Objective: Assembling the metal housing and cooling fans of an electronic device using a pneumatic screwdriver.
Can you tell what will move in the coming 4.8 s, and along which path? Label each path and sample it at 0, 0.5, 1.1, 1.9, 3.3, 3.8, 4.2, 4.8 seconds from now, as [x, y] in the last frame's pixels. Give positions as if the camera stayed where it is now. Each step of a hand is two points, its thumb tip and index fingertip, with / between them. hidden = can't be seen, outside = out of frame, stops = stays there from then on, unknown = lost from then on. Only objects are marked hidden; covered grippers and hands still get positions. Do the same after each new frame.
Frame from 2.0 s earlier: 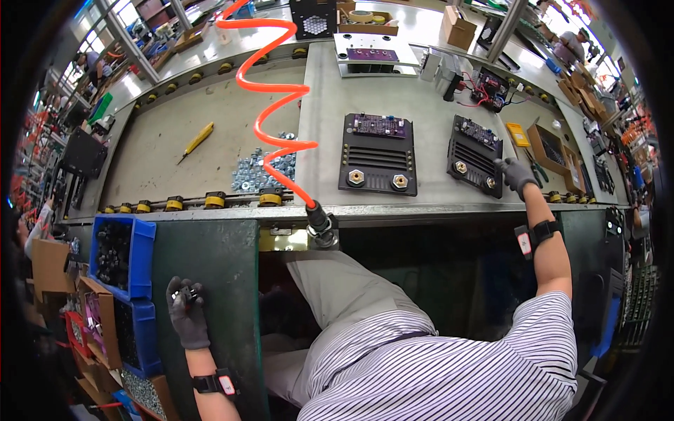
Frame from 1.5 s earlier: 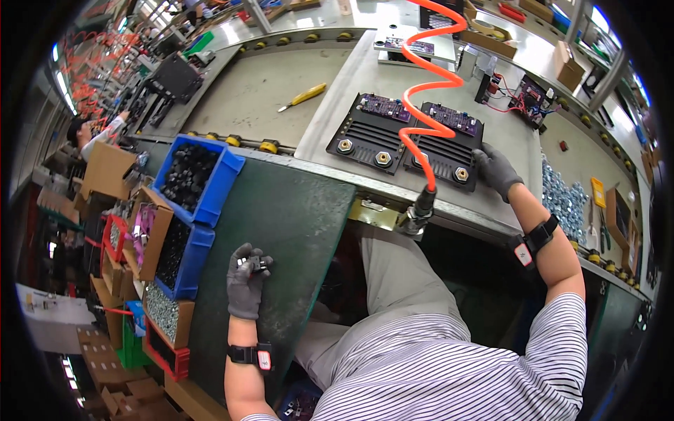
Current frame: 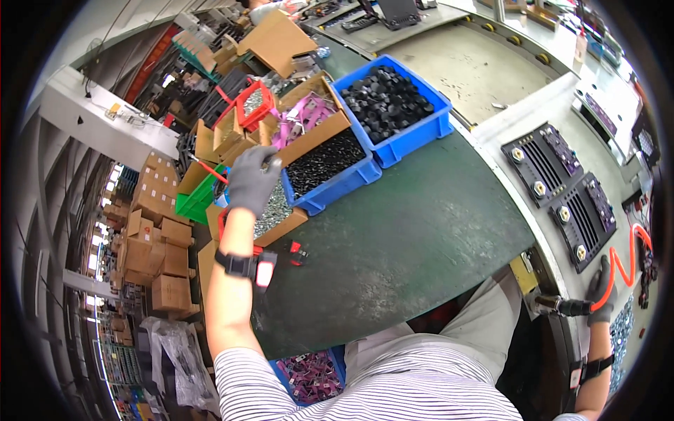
left hand: [278, 162]/[274, 151] [286, 138]/[275, 133] [299, 115]/[285, 118] [405, 214]/[411, 188] [560, 199]/[551, 190] [564, 199]/[557, 190] stops
right hand: [600, 273]/[606, 258] [603, 286]/[608, 271] [613, 307]/[613, 295] [620, 304]/[613, 299] [563, 222]/[555, 210] [563, 222]/[558, 216] [559, 222]/[552, 214] [559, 216]/[562, 212]

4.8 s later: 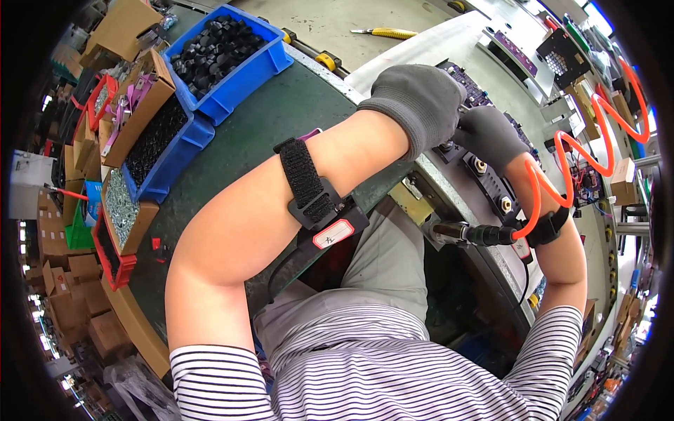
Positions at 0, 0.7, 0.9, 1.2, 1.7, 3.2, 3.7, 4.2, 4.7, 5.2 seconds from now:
left hand: [454, 112]/[446, 101] [452, 109]/[443, 100] [444, 107]/[437, 98] [323, 119]/[317, 97] [275, 154]/[267, 156] [525, 186]/[525, 173] [529, 196]/[532, 180] [527, 194]/[528, 176] [525, 195]/[529, 179] [527, 192]/[533, 177]
right hand: [451, 136]/[455, 132] [455, 137]/[452, 130] [451, 134]/[451, 130] [452, 137]/[465, 141] [526, 181]/[519, 168] [515, 212]/[507, 201] [511, 211]/[514, 206] [515, 215]/[515, 205] [517, 214]/[514, 206] [519, 206]/[522, 207]

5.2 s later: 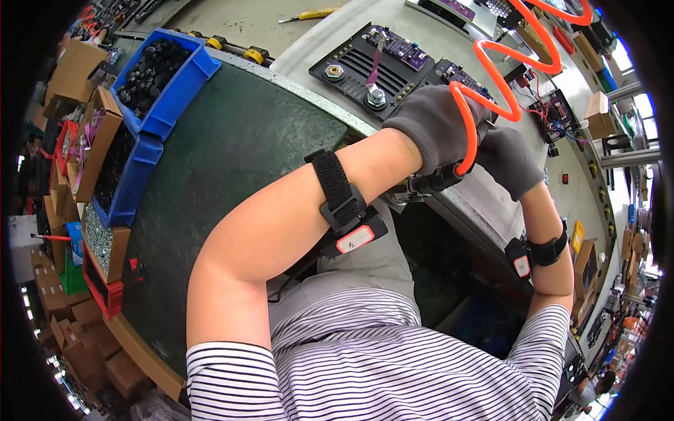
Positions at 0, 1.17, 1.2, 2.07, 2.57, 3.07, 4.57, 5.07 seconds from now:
black vented panel with purple circuit board: [461, 84] [461, 84] [461, 84] [461, 84] [461, 84] [461, 84] [461, 84] [449, 99]
pink-sleeved metal strip: [375, 66] [375, 66] [375, 66] [375, 66] [375, 66] [375, 66] [375, 66] [391, 57]
pink-sleeved metal strip: hidden [482, 132] [482, 132] [482, 132] [482, 132] [482, 132] [482, 132] [480, 117]
pneumatic screwdriver with orange coiled hose: [427, 182] [420, 189] [419, 187] [487, 44] [474, 45] [442, 32] [392, 188] [389, 159]
silver flange bolt: [376, 97] [376, 97] [376, 97] [376, 97] [376, 97] [376, 97] [376, 97] [386, 86]
left hand: [477, 130]/[482, 114] [271, 111]/[273, 97] [271, 110]/[273, 97] [270, 111]/[271, 98] [270, 110]/[271, 98] [270, 110]/[271, 98] [298, 111]/[303, 83] [368, 123]/[376, 92]
right hand: [475, 148]/[479, 149] [399, 214]/[404, 179] [395, 207]/[403, 172] [475, 18]/[477, 8] [464, 21]/[470, 6] [432, 19]/outside [410, 197]/[425, 164] [470, 142]/[471, 126]

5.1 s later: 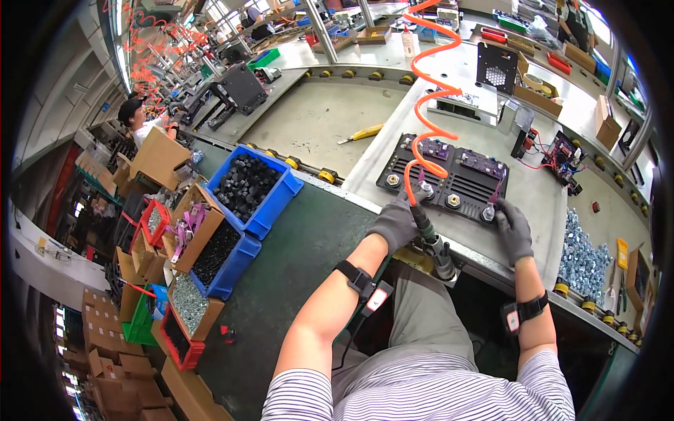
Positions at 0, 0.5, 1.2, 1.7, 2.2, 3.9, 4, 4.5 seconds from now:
dark gray vented metal housing: hidden hidden hidden hidden hidden [186, 352] [204, 365] [312, 318]
dark gray vented metal housing: hidden hidden hidden hidden hidden [316, 350] [331, 307] [333, 269]
left hand: [419, 221]/[421, 195] [390, 251]/[383, 207] [373, 243]/[377, 204] [367, 245]/[370, 206] [370, 247]/[374, 207] [213, 364]/[211, 350] [198, 375]/[192, 362] [289, 346]/[303, 332]
right hand: [498, 214]/[497, 200] [524, 249]/[531, 234] unknown

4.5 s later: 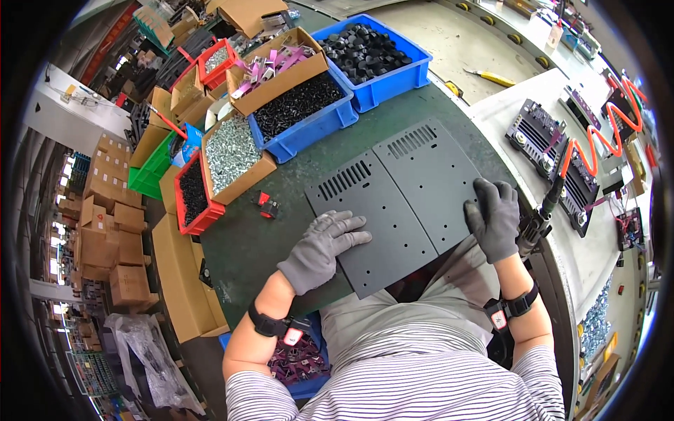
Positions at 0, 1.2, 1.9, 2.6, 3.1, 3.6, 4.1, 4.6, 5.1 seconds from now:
handful of black rubber feet: hidden hidden hidden [373, 63] [375, 90] [374, 195] [386, 189] [386, 189] [383, 193]
left hand: [338, 247]/[365, 236] [326, 239]/[335, 215] [326, 241]/[335, 216] unknown
right hand: [474, 204]/[483, 182] [346, 71]/[330, 50] [352, 80]/[348, 59] [361, 59]/[360, 50] [368, 88]/[358, 71] [374, 193]/[358, 179] [421, 218]/[416, 166] [446, 223]/[450, 202] [414, 205]/[427, 186]

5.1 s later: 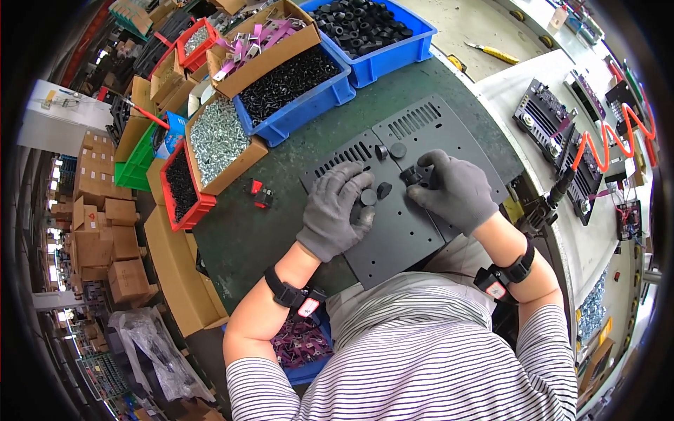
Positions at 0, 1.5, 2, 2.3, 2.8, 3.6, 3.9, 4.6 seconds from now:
pneumatic screwdriver with orange coiled hose: [549, 202] [539, 216] [517, 230] [521, 231] [575, 122] [556, 123] [553, 121] [559, 127]
left hand: [365, 206]/[369, 178] [336, 184]/[339, 167] [341, 185]/[343, 170] [345, 185]/[344, 171] [342, 186]/[344, 172] [271, 151]/[273, 144] [239, 156]/[225, 142] [206, 139]/[212, 134]
right hand: [420, 190]/[432, 168] [526, 244]/[535, 228] [517, 227]/[530, 217] [521, 219]/[533, 216] [547, 119]/[567, 93] [527, 123]/[531, 106] [526, 121]/[537, 100] [536, 120]/[550, 106]

